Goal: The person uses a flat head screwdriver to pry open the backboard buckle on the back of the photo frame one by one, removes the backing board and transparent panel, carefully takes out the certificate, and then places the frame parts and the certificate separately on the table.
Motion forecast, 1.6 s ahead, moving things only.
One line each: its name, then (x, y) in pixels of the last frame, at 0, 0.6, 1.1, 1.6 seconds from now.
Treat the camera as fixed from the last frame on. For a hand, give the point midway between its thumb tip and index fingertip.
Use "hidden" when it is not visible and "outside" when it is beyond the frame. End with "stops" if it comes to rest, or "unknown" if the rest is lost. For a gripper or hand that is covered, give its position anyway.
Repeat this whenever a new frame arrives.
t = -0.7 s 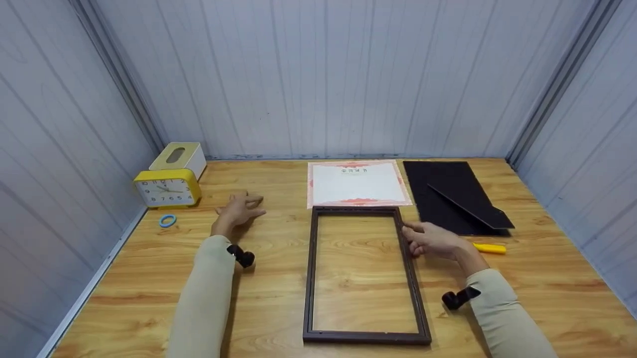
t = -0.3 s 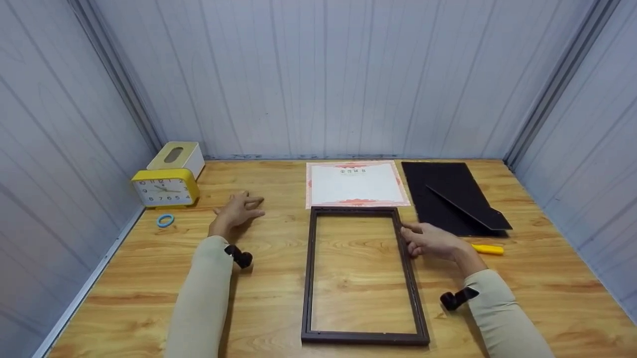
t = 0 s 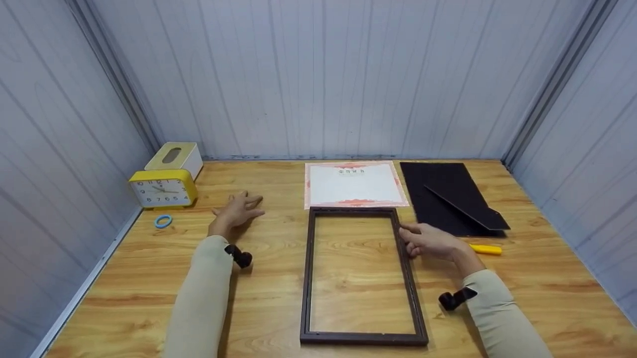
left hand: (258, 201) (258, 200) (292, 225) unknown

